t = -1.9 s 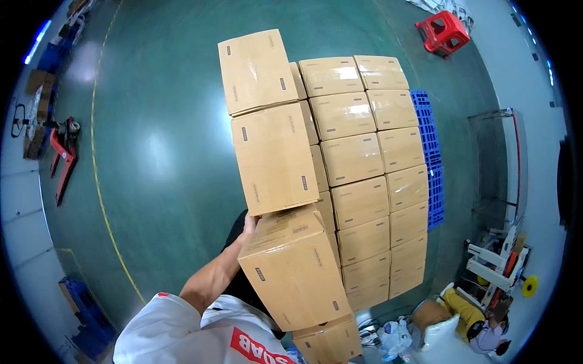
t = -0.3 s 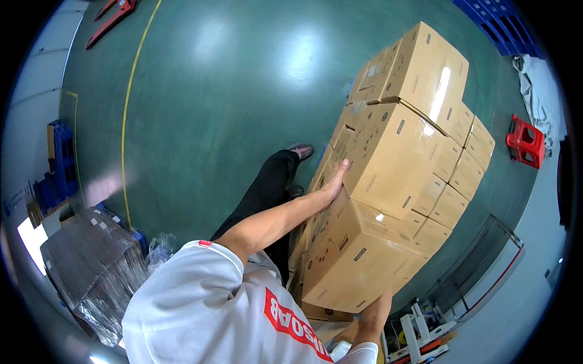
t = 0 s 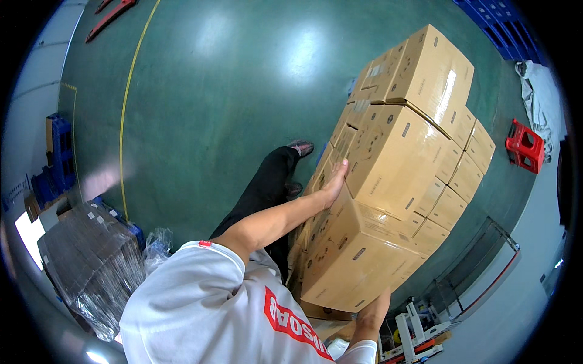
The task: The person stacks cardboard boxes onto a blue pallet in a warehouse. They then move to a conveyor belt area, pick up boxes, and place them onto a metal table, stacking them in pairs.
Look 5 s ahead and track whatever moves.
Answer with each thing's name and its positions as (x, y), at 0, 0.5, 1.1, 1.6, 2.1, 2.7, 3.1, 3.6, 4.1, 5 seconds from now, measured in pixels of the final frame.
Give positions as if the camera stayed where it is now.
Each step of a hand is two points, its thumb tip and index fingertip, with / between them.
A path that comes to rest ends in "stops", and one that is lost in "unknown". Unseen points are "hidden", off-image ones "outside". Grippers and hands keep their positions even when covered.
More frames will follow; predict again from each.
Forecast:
brown cardboard box: (357, 258) (355, 258) (356, 259) (357, 254) (359, 246) stops
brown cardboard box: (326, 313) (326, 313) (326, 313) (326, 313) (316, 312) (307, 312) (309, 309) (314, 306) (312, 307) (318, 299)
left hand: (346, 160)/(343, 162) (337, 166)/(345, 170) (327, 197)/(326, 197) (312, 206)/(316, 208) (299, 242)/(310, 252) (299, 243)/(314, 251) (301, 240)/(315, 245) (308, 219)/(312, 217) (303, 226)/(316, 230) (295, 248)/(305, 258)
right hand: (386, 277)/(377, 271) (383, 278)/(376, 272) (366, 293)/(368, 287) (382, 263)/(371, 256) (343, 308)/(338, 299) (335, 324)/(331, 315) (333, 326)/(330, 316) (323, 324)/(320, 316) (318, 326)/(320, 319) (341, 313)/(335, 302)

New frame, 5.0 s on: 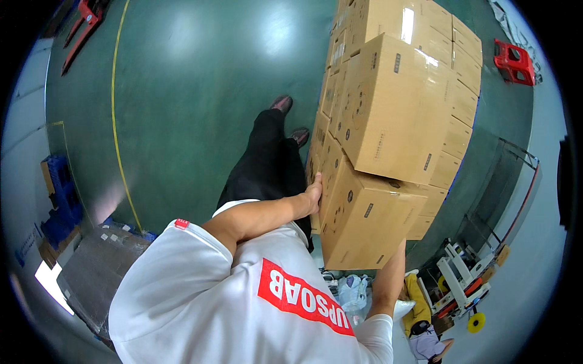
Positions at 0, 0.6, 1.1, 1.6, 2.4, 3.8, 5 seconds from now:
brown cardboard box: (394, 111) (394, 111) (389, 103) (412, 148) (318, 263) (323, 241) (339, 238)
brown cardboard box: (367, 218) (357, 217) (356, 199) (357, 221) (306, 280) hidden hidden
left hand: (322, 170)/(336, 184) (351, 10)/(354, 14) (418, 39)/(399, 53) (434, 85)/(423, 84) (317, 259)/(334, 230) (311, 218)/(321, 223) (305, 212)/(317, 218)
right hand: (399, 229)/(386, 222) (386, 266)/(379, 241) (357, 251)/(357, 230) (351, 276)/(357, 254) (302, 303)/(306, 290) (317, 274)/(329, 259) (374, 237)/(363, 225)

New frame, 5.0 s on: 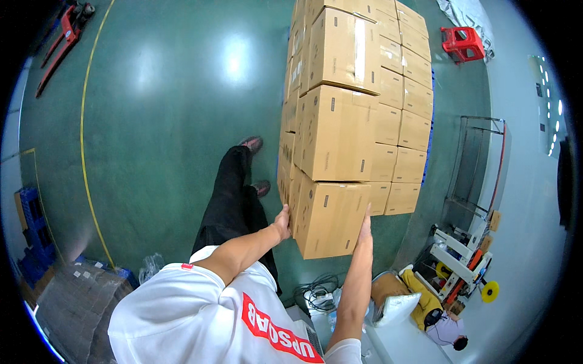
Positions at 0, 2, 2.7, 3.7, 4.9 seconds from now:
brown cardboard box: (330, 218) (324, 210) (309, 196) (307, 182) (307, 182)
left hand: (285, 203)/(299, 209) (290, 176)/(308, 185) (294, 183)/(300, 185) (356, 230)/(349, 230) (426, 221)/(419, 222)
right hand: (368, 205)/(352, 200) (349, 230)/(336, 217) (334, 233)/(314, 215) (361, 280)/(356, 278) (451, 238)/(448, 238)

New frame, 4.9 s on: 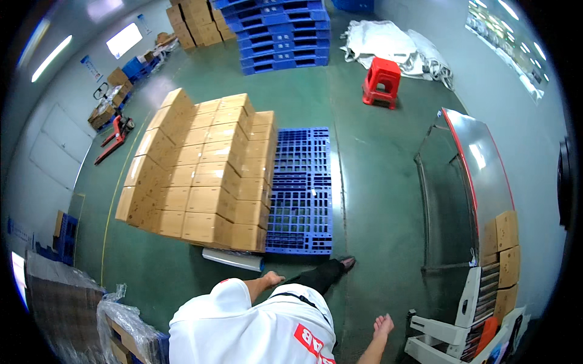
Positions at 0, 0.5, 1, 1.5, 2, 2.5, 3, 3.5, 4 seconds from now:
small taped cardboard box: (502, 232) (502, 232) (502, 232) (502, 232) (502, 232) (503, 234) (494, 225) (501, 223) (496, 202)
small taped cardboard box: (507, 268) (507, 268) (507, 268) (507, 268) (507, 268) (507, 268) (508, 264) (501, 263) (497, 232)
left hand: (285, 278)/(278, 282) (364, 194)/(361, 196) (391, 191)/(390, 188) (447, 169)/(443, 171) (495, 192)/(493, 193) (505, 228)/(510, 224) (492, 216)/(496, 206) (490, 233)/(501, 236) (482, 213)/(496, 218)
right hand: (387, 314)/(384, 315) (401, 299)/(398, 302) (431, 243)/(427, 247) (458, 214)/(454, 218) (469, 229)/(466, 231) (491, 243)/(487, 246) (514, 258)/(513, 265) (511, 257)/(505, 272) (500, 234)/(496, 248)

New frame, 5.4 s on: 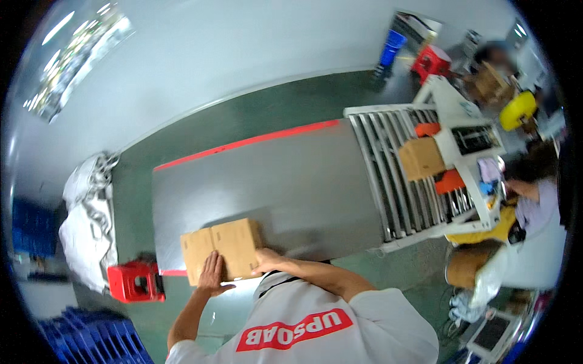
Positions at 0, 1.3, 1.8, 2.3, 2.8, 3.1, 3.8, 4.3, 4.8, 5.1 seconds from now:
small taped cardboard box: (421, 158) (421, 158) (355, 171) (325, 212) (291, 232) (294, 230) (294, 230) (295, 228) (292, 231) (289, 232)
small taped cardboard box: hidden (425, 157) (425, 157) (425, 157) (425, 157) (431, 156) (437, 166) (424, 175) (437, 194) (427, 196)
left hand: (233, 288)/(219, 256) (242, 244)/(225, 232) (241, 244)/(223, 233) (296, 233)/(276, 213) (303, 228)/(282, 206) (303, 227)/(282, 206) (302, 225)/(282, 206) (300, 226)/(279, 207) (301, 226)/(281, 207) (295, 229)/(267, 209)
right hand: (255, 274)/(258, 264) (349, 194)/(353, 192) (362, 159)/(373, 144) (325, 196)/(334, 194) (358, 171)/(363, 165) (400, 148)/(405, 140) (410, 176)/(415, 176) (419, 152)/(430, 147) (415, 173)/(424, 171) (426, 178)/(439, 181)

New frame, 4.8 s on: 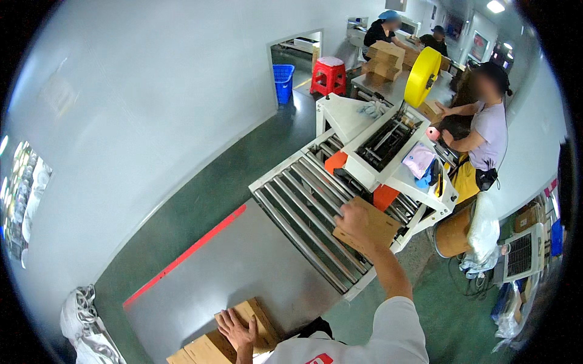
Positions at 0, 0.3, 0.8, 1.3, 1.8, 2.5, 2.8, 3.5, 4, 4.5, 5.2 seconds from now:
small taped cardboard box: (179, 359) (179, 359) (179, 359) (179, 359) (179, 359) hidden hidden hidden hidden hidden outside
small taped cardboard box: (209, 349) (209, 349) (209, 349) (209, 349) (209, 349) hidden hidden hidden hidden hidden outside
small taped cardboard box: (247, 328) (247, 328) (251, 325) (255, 323) (228, 322) outside outside outside outside stops
small taped cardboard box: (367, 227) (360, 230) (293, 296) (286, 302) (261, 296) (206, 361) (206, 362) (207, 358) stops
left hand: (253, 320)/(228, 311) (250, 323)/(219, 317) (248, 330)/(240, 325) (225, 336)/(242, 325) (211, 337)/(215, 327) outside outside outside outside outside outside
right hand: (337, 217)/(346, 208) (351, 213)/(369, 204) (291, 281)/(304, 271) (304, 281)/(293, 288) (275, 281)/(269, 282) outside/(217, 348) outside/(216, 349) (211, 353)/(216, 337) (209, 353)/(213, 343) outside/(234, 361) outside/(239, 363)

